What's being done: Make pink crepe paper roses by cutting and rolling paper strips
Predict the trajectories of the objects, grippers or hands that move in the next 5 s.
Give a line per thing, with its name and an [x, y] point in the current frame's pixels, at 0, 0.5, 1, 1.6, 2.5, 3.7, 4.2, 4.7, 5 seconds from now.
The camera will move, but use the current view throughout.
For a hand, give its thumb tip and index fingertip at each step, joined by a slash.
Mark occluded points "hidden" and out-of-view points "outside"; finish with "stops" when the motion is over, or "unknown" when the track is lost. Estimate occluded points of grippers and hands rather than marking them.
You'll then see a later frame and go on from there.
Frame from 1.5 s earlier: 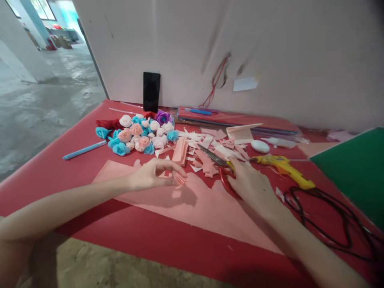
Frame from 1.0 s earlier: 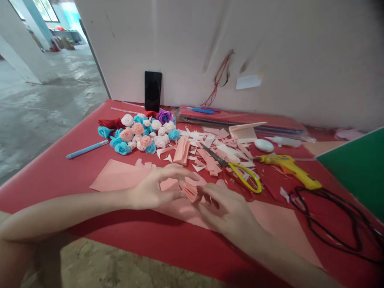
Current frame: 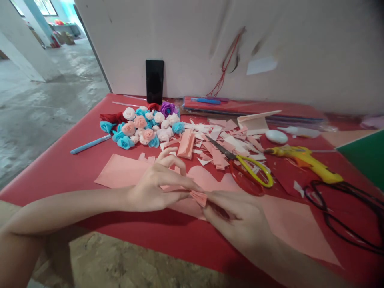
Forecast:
small folded pink crepe paper piece: [199, 198] [195, 193] [199, 198] [197, 205] [199, 190] [192, 189] [193, 188] [198, 192] [199, 199]
left hand: [193, 190]/[205, 195] [191, 195]/[199, 193] [201, 203]/[201, 197] [198, 192]/[201, 197] [192, 177]/[194, 189] [200, 192]/[193, 194] [199, 191]/[193, 193] [195, 192]/[195, 195] [199, 200]/[199, 198]
right hand: [207, 198]/[205, 213] [206, 194]/[195, 186] [209, 203]/[203, 215] [199, 206]/[199, 220] [199, 196]/[204, 212] unknown

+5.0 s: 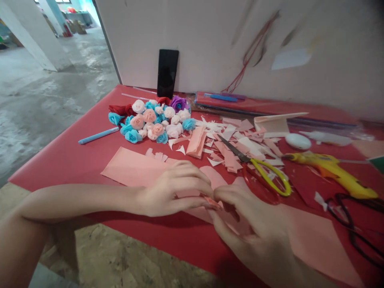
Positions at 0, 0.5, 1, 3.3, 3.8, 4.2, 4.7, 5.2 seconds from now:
small folded pink crepe paper piece: [212, 202] [221, 208] [227, 227] [217, 220] [223, 220] stops
left hand: [213, 204]/[212, 202] [216, 207]/[220, 204] [210, 212]/[209, 229] [205, 226]/[210, 216] [212, 213]/[220, 222] [217, 213]/[221, 222] [214, 212]/[222, 221] [216, 210]/[223, 217]
right hand: [219, 202]/[215, 205] [213, 201]/[216, 227] [208, 214]/[205, 234] [209, 217]/[203, 237] [212, 213]/[210, 236] [212, 213]/[209, 237] [214, 214]/[215, 240] [214, 214]/[218, 238]

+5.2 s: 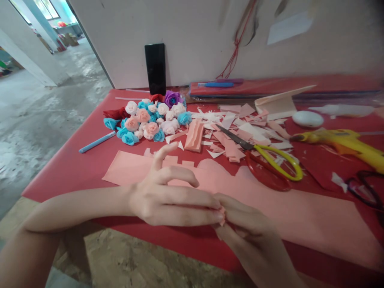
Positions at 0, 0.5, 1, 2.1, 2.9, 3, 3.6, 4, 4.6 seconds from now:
small folded pink crepe paper piece: [221, 215] [221, 213] [220, 213] [216, 208] [213, 206] [213, 206] [213, 204] [217, 203] [217, 200]
left hand: [210, 205]/[219, 212] [208, 206]/[219, 213] [210, 206]/[220, 213] [208, 204]/[212, 218] unknown
right hand: [212, 209]/[218, 234] [211, 208]/[215, 234] [212, 209]/[213, 231] [209, 207]/[205, 222] [207, 208]/[213, 229] [206, 208]/[212, 229] [210, 206]/[228, 228] [209, 202]/[223, 228] [210, 200]/[226, 226]

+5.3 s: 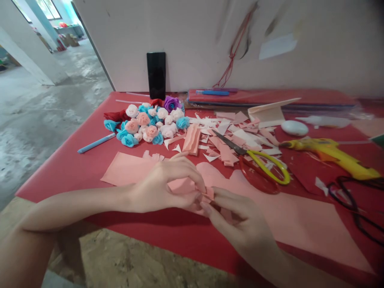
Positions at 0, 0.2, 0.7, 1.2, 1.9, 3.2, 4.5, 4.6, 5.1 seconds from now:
small folded pink crepe paper piece: [208, 194] [209, 194] [212, 200] [212, 201] [212, 202] [209, 202] stops
left hand: [203, 198]/[202, 195] [204, 197]/[205, 195] [204, 201]/[216, 203] [206, 205]/[218, 201] [206, 205]/[219, 205] [206, 206]/[221, 205] [200, 206]/[217, 208] [200, 207]/[219, 209] [203, 207]/[220, 206]
right hand: [203, 201]/[208, 222] [203, 200]/[207, 222] [208, 197]/[213, 220] [211, 202]/[205, 222] [209, 200]/[208, 225] [206, 202]/[204, 227] [209, 208]/[203, 230] [210, 209]/[203, 232] [207, 207]/[200, 227]

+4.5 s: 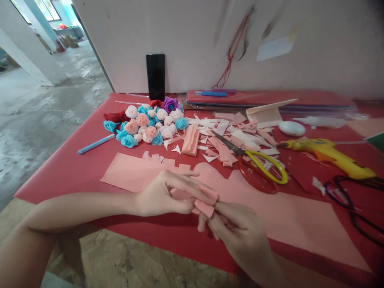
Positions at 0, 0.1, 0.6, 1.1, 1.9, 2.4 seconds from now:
scissors with yellow and red handles: [245, 154] [245, 154] [245, 154] [245, 154] [248, 153] [287, 134]
small folded pink crepe paper piece: [206, 202] [206, 202] [206, 201] [194, 188] [195, 179] [196, 179]
left hand: [199, 206]/[216, 208] [199, 206]/[218, 208] [203, 207]/[219, 205] [190, 183]/[204, 180] stops
right hand: [209, 208]/[202, 230] [209, 209]/[202, 232] [206, 206]/[200, 227] [201, 203]/[188, 205] [264, 171]/[257, 150] [282, 158]/[282, 157]

